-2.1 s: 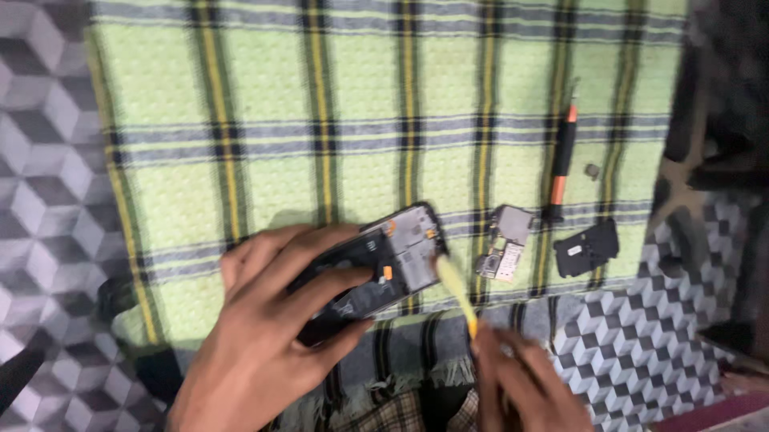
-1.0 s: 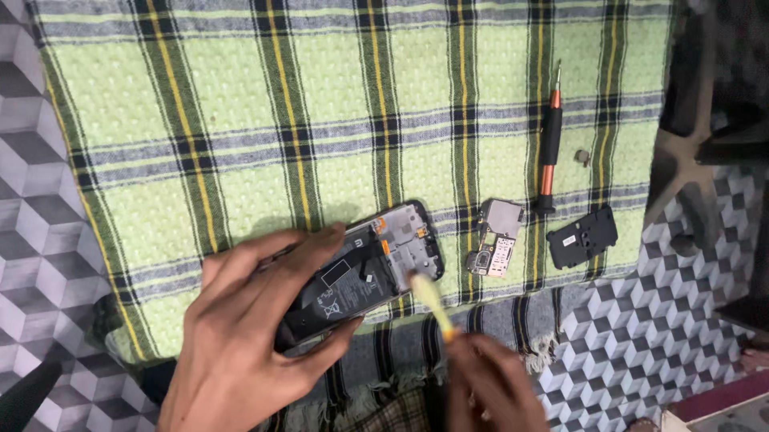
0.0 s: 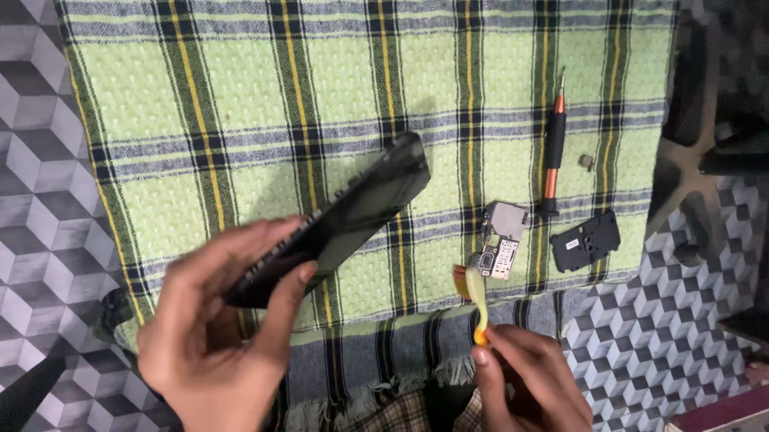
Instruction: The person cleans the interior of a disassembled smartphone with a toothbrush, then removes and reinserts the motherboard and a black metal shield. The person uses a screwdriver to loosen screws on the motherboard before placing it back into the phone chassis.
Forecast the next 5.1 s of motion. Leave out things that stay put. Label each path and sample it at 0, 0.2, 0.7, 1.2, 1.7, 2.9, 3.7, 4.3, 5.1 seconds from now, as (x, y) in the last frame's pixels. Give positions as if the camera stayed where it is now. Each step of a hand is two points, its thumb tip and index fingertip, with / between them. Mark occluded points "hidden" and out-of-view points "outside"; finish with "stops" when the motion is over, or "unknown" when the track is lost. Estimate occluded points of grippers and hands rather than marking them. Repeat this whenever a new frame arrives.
opened smartphone chassis: (329, 226) (368, 250) (374, 269) (377, 268) (353, 257) (355, 261) (357, 255) (356, 256) (366, 248)
yellow and orange toothbrush: (481, 335) (487, 329) (465, 344) (445, 361) (451, 339) (459, 318) (417, 284) (418, 275) (433, 254)
left hand: (301, 269)/(260, 222) (316, 316)/(307, 285) (349, 322)/(343, 309) (350, 327)/(356, 322) (316, 340)/(359, 308) (357, 313)/(291, 206) (356, 309)/(295, 205) (360, 310)/(302, 206) (358, 301)/(310, 202)
right hand: (481, 348)/(489, 328) (485, 341)/(493, 324) (458, 361)/(460, 345) (445, 367)/(446, 349) (458, 360)/(456, 343) (467, 348)/(466, 327) (435, 311)/(433, 285) (437, 307)/(431, 279) (450, 302)/(448, 274)

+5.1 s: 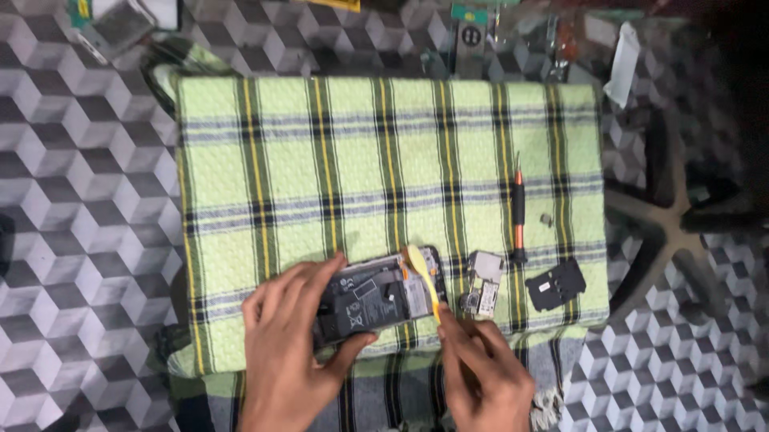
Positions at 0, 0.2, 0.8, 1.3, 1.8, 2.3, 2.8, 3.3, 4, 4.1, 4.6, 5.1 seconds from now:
opened smartphone chassis: (377, 295) (373, 305) (384, 291) (376, 297) (391, 305) (394, 320) (396, 328) (392, 323) (401, 306) (399, 307) (399, 293) (386, 293)
yellow and orange toothbrush: (436, 307) (426, 347) (457, 301) (454, 324) (466, 329) (498, 334) (533, 295) (528, 288) (415, 368) (410, 371) (370, 362) (421, 316)
left hand: (373, 344)/(335, 259) (372, 353)/(337, 258) (370, 332)/(348, 271) (352, 330)/(275, 261) (353, 329)/(326, 268) (354, 332)/(329, 272) (357, 337)/(330, 277) (357, 333)/(325, 273) (354, 327)/(318, 260) (357, 330)/(325, 262) (364, 330)/(318, 256) (363, 324)/(310, 249)
right hand: (455, 351)/(450, 323) (445, 346)/(444, 332) (455, 348)/(455, 330) (488, 368)/(478, 345) (497, 369)/(487, 342) (539, 381)/(527, 355) (578, 299)/(537, 300) (566, 289)/(524, 288) (413, 394)/(416, 379) (413, 387)/(412, 375) (397, 370)/(396, 353) (454, 334)/(435, 320)

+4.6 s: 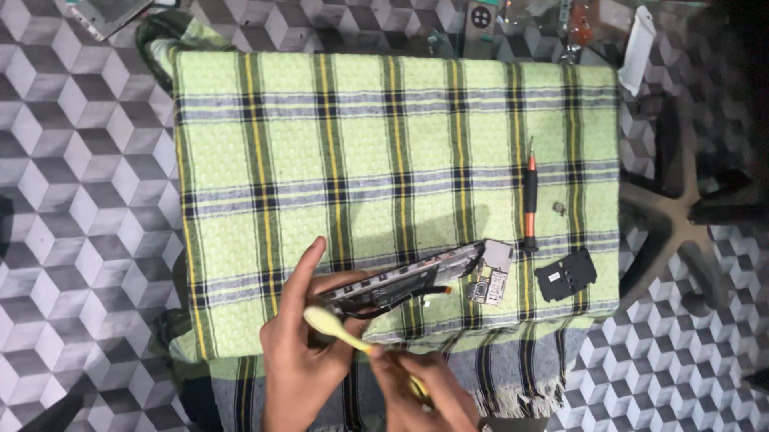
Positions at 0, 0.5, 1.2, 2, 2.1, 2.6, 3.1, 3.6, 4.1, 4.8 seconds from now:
opened smartphone chassis: (401, 282) (389, 282) (393, 271) stops
yellow and orange toothbrush: (371, 350) (424, 306) (442, 282) (473, 321) (454, 324) (469, 303) (482, 289) (447, 260) (443, 272) (450, 266)
left hand: (365, 319)/(320, 243) (365, 313)/(313, 236) (389, 322)/(345, 239) (386, 307)/(346, 237) stops
right hand: (398, 359)/(397, 342) (456, 324)/(438, 309) (460, 322)/(451, 291) (488, 357)/(479, 331) (469, 350)/(458, 328) (481, 335)/(478, 310) (470, 294)/(478, 264) (456, 270)/(451, 242) (459, 275)/(450, 275) (454, 282)/(450, 263)

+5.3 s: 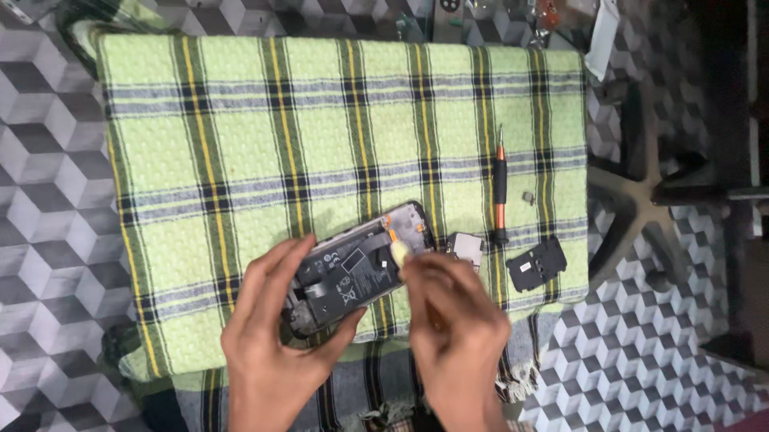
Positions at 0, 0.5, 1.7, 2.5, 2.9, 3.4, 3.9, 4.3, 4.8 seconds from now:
opened smartphone chassis: (358, 268) (356, 268) (357, 264) (354, 265) (355, 266) (360, 264) (332, 278) (338, 277) (341, 283)
yellow and orange toothbrush: (404, 263) (419, 282) (454, 271) (421, 257) (449, 258) (475, 325) (495, 325) (514, 377) (451, 388)
left hand: (356, 311)/(310, 238) (354, 309)/(308, 238) (355, 308)/(309, 244) (357, 310)/(310, 244) (357, 308)/(311, 245) (364, 316)/(286, 266) (367, 362)/(338, 267) (268, 289)/(381, 276) (354, 336)/(337, 249)
right hand: (420, 280)/(410, 269) (431, 291)/(417, 276) (439, 253)/(434, 235) (417, 244)/(400, 226) (432, 229)/(421, 212) (477, 319)/(481, 304) (506, 333)/(506, 318) (508, 422)/(480, 360) (441, 389)/(442, 336)

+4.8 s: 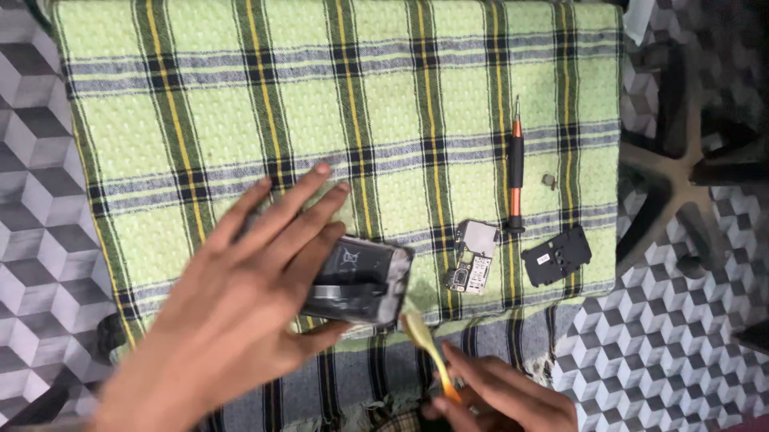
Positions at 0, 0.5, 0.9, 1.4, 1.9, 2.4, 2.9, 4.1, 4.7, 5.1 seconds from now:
opened smartphone chassis: (330, 274) (338, 268) (336, 266) (338, 260) (341, 261) (339, 261) (339, 259) (341, 259) (345, 263) (329, 241)
yellow and orange toothbrush: (449, 388) (424, 335) (434, 336) (430, 271) (432, 270) (421, 273) (623, 167) (593, 189) stops
phone motherboard: (473, 256) (473, 256) (473, 256) (473, 256) (473, 256) (473, 256) (473, 256) (495, 249) (463, 265) (484, 277)
left hand: (343, 331)/(327, 235) (379, 303)/(327, 232) (380, 299)/(328, 228) (377, 299)/(327, 226) (379, 299)/(330, 226) (378, 301)/(329, 226) (387, 307)/(334, 212) (382, 307)/(338, 214) (376, 323)/(329, 212) (356, 282)/(259, 198)
right hand: (439, 387)/(443, 332) (423, 347)/(420, 313) (427, 344)/(434, 307) (435, 294)/(438, 256) (435, 294)/(441, 258) (428, 314)/(430, 284) (610, 184)/(623, 170) (500, 290)/(528, 250) (488, 299)/(507, 251) (517, 295)/(529, 262)

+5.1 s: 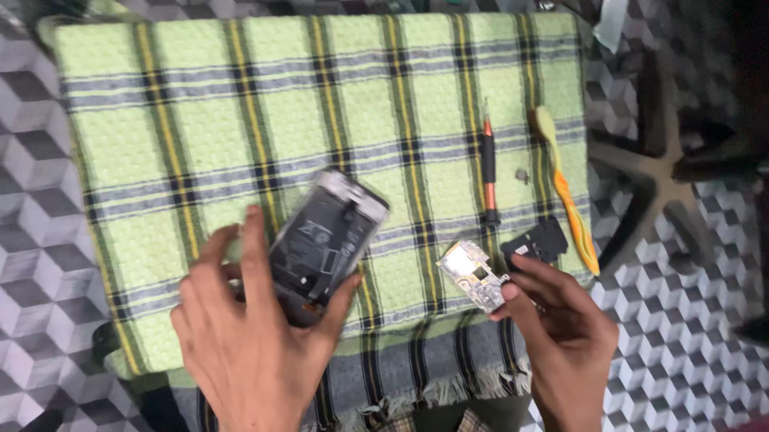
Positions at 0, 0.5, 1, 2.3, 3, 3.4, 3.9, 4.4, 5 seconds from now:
opened smartphone chassis: (324, 247) (374, 246) (376, 257) (355, 275) stops
phone motherboard: (476, 276) (478, 274) (474, 270) (464, 337) (423, 263) (417, 259) stops
left hand: (353, 286)/(258, 210) (293, 272)/(426, 243) (357, 303)/(390, 228) (438, 368)/(431, 361) (385, 289)/(375, 242) (386, 289)/(379, 248) (409, 307)/(390, 248) (413, 313)/(381, 238) (410, 307)/(376, 234)
right hand: (508, 291)/(517, 259) (506, 293)/(517, 261) (490, 309)/(504, 274) (483, 343)/(487, 325) (450, 298)/(464, 270) (432, 292)/(449, 270) (428, 286)/(443, 264) (445, 291)/(449, 259) (425, 288)/(438, 266)

